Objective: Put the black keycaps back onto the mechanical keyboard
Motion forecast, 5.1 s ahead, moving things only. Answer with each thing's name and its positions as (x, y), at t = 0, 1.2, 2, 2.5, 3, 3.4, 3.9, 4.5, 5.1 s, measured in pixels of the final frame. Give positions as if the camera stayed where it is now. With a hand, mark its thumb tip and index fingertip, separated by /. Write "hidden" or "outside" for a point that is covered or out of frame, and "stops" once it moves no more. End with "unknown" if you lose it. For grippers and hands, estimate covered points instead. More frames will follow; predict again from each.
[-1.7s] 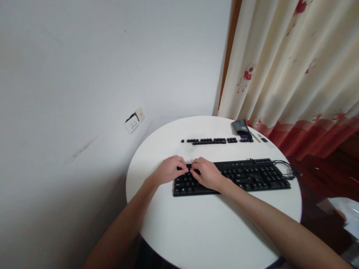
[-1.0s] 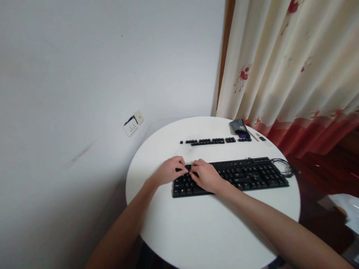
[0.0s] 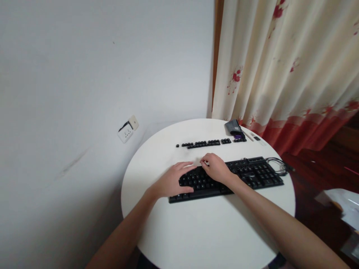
black keycap: (188, 147) (188, 147) (187, 149) (185, 152) (183, 168) (185, 171) stops
black keycap: (191, 147) (191, 147) (190, 148) (188, 152) (192, 167) (191, 170) stops
left hand: (192, 190)/(196, 167) (186, 148)/(188, 146) (187, 149)/(189, 150) (185, 154)/(187, 154) (185, 169)/(186, 169) (186, 171)/(188, 171) (187, 172)/(189, 172) (188, 173)/(189, 174) (188, 173)/(188, 175)
right hand: (202, 162)/(201, 164) (203, 159)/(201, 160) (192, 146)/(192, 148) (189, 152)/(189, 153) (193, 169)/(191, 170) (192, 170)/(190, 172) (192, 172)/(190, 173) stops

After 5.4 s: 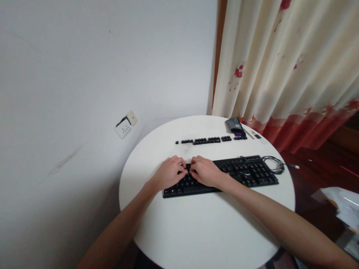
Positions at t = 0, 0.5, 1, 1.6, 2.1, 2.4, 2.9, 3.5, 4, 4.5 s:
black keycap: (195, 143) (195, 143) (195, 143) (195, 143) (195, 143) (194, 143) (194, 147) (193, 165) (194, 167) (195, 169)
black keycap: (197, 143) (197, 143) (197, 143) (197, 143) (197, 143) (199, 142) (197, 147) (199, 162) (198, 166) (198, 168)
left hand: (187, 171)/(187, 175) (187, 167)/(187, 171) (188, 168)/(187, 171) (183, 157)/(185, 157) (192, 145)/(193, 142) (194, 144)/(194, 144) (194, 147)/(195, 148) (194, 166)/(195, 165) (194, 168)/(196, 168) (196, 169)/(197, 172)
right hand: (192, 171)/(191, 174) (192, 170)/(191, 172) (198, 170)/(190, 171) (205, 160)/(200, 164) (203, 142)/(202, 141) (199, 143)/(199, 143) (198, 146)/(198, 148) (201, 162)/(200, 162) (200, 169)/(198, 168) (200, 169)/(199, 171)

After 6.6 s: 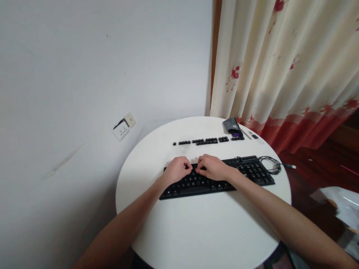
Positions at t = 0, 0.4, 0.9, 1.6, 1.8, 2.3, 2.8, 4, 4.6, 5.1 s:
black keycap: (197, 144) (197, 144) (197, 144) (197, 144) (197, 144) (200, 145) (201, 150) (195, 161) (190, 157) (194, 161)
left hand: (190, 168)/(192, 170) (191, 166)/(191, 167) (192, 164)/(191, 167) (194, 146)/(196, 141) (199, 145)/(201, 141) (200, 146)/(201, 146) (198, 153)/(201, 153) (192, 162)/(199, 162) (189, 159)/(193, 158) (195, 165)/(198, 160)
right hand: (198, 172)/(198, 173) (202, 165)/(196, 167) (204, 166)/(197, 171) (207, 165)/(200, 168) (207, 164)/(200, 168) (207, 164)/(200, 167) (210, 153)/(206, 152) (209, 153)/(207, 154) (207, 155)/(205, 154) (205, 159)/(202, 155)

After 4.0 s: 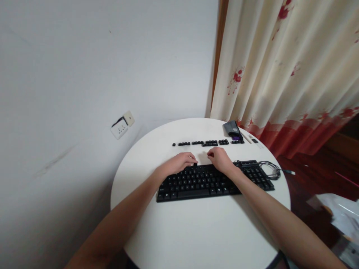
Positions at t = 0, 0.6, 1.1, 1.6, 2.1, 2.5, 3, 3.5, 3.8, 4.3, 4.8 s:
black keycap: (195, 164) (190, 158) (194, 163) (198, 166) (200, 169) (200, 168) (200, 170) (200, 170) (200, 169) hidden hidden
black keycap: (209, 155) (207, 156) (205, 158) (204, 164) (205, 167) (204, 168) (203, 169) (203, 170) (204, 170) (204, 171) hidden
left hand: (192, 164)/(199, 164) (189, 161)/(193, 160) (195, 167)/(199, 162) (198, 170)/(201, 167) (200, 172)/(203, 170) (201, 172)/(202, 170) (201, 172)/(203, 170) (200, 170)/(202, 171) (200, 169)/(201, 170) (201, 170)/(200, 172) (202, 168)/(204, 168)
right hand: (209, 156)/(207, 156) (207, 157)/(205, 156) (205, 161)/(202, 157) (206, 163)/(205, 164) (207, 168)/(206, 168) (205, 169)/(204, 170) (205, 171)/(203, 173) (208, 171)/(203, 174) (213, 170)/(204, 172) (214, 170)/(204, 174) (215, 162)/(207, 166)

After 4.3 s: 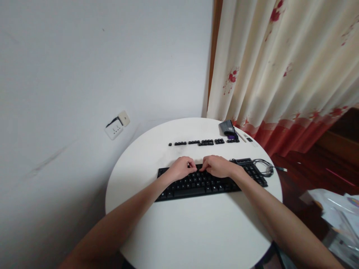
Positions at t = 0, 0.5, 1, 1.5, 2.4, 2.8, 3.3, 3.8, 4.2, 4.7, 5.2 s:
black keyboard: (210, 179) (210, 179) (210, 179) (198, 179) stops
black keycap: (199, 145) (199, 145) (199, 145) (199, 145) (200, 144) (199, 146) (193, 159) (192, 167) stops
black keycap: (202, 145) (202, 145) (202, 145) (202, 145) (203, 144) (202, 147) (199, 157) (197, 166) (196, 168) stops
left hand: (196, 170)/(196, 171) (198, 168)/(200, 167) (203, 198)/(208, 166) (188, 199)/(198, 163) (200, 144)/(200, 145) (198, 148)/(200, 148) (193, 160)/(193, 160) (192, 169)/(193, 169) (193, 170)/(194, 172) (194, 173)/(193, 176) (194, 173)/(192, 178)
right hand: (209, 169)/(200, 173) (210, 161)/(202, 165) (211, 153)/(206, 156) (211, 156)/(206, 157) (204, 143)/(205, 144) (203, 149)/(203, 149) (199, 158)/(198, 158) (197, 168)/(197, 170) (198, 169)/(197, 170) (199, 170)/(200, 173) (199, 171)/(201, 174)

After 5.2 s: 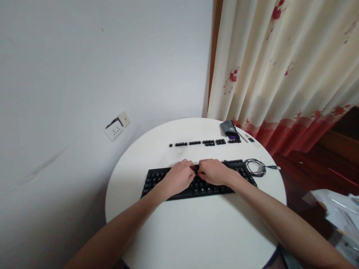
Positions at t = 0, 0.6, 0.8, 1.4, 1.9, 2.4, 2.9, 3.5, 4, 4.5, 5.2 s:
black keycap: (206, 144) (206, 144) (206, 144) (206, 144) (206, 144) (205, 149) (202, 167) (203, 170) (203, 170) (203, 170) hidden
black keycap: (211, 144) (211, 144) (211, 144) (211, 144) (211, 144) (210, 148) (208, 158) (210, 165) stops
left hand: (195, 174)/(194, 180) (193, 165)/(194, 169) (193, 164)/(193, 168) (198, 153)/(199, 152) (206, 145)/(206, 144) (205, 150)/(205, 151) (202, 168)/(203, 167) (203, 171)/(206, 172) (203, 172)/(206, 174) (203, 171)/(207, 174) (207, 173)/(210, 170)
right hand: (200, 173)/(202, 176) (199, 167)/(202, 171) (204, 157)/(205, 161) (219, 143)/(217, 146) (214, 143)/(214, 144) (213, 148)/(212, 148) (212, 159)/(210, 160) (212, 166)/(210, 167) (211, 169)/(209, 169) (217, 167)/(209, 172) (218, 164)/(209, 169)

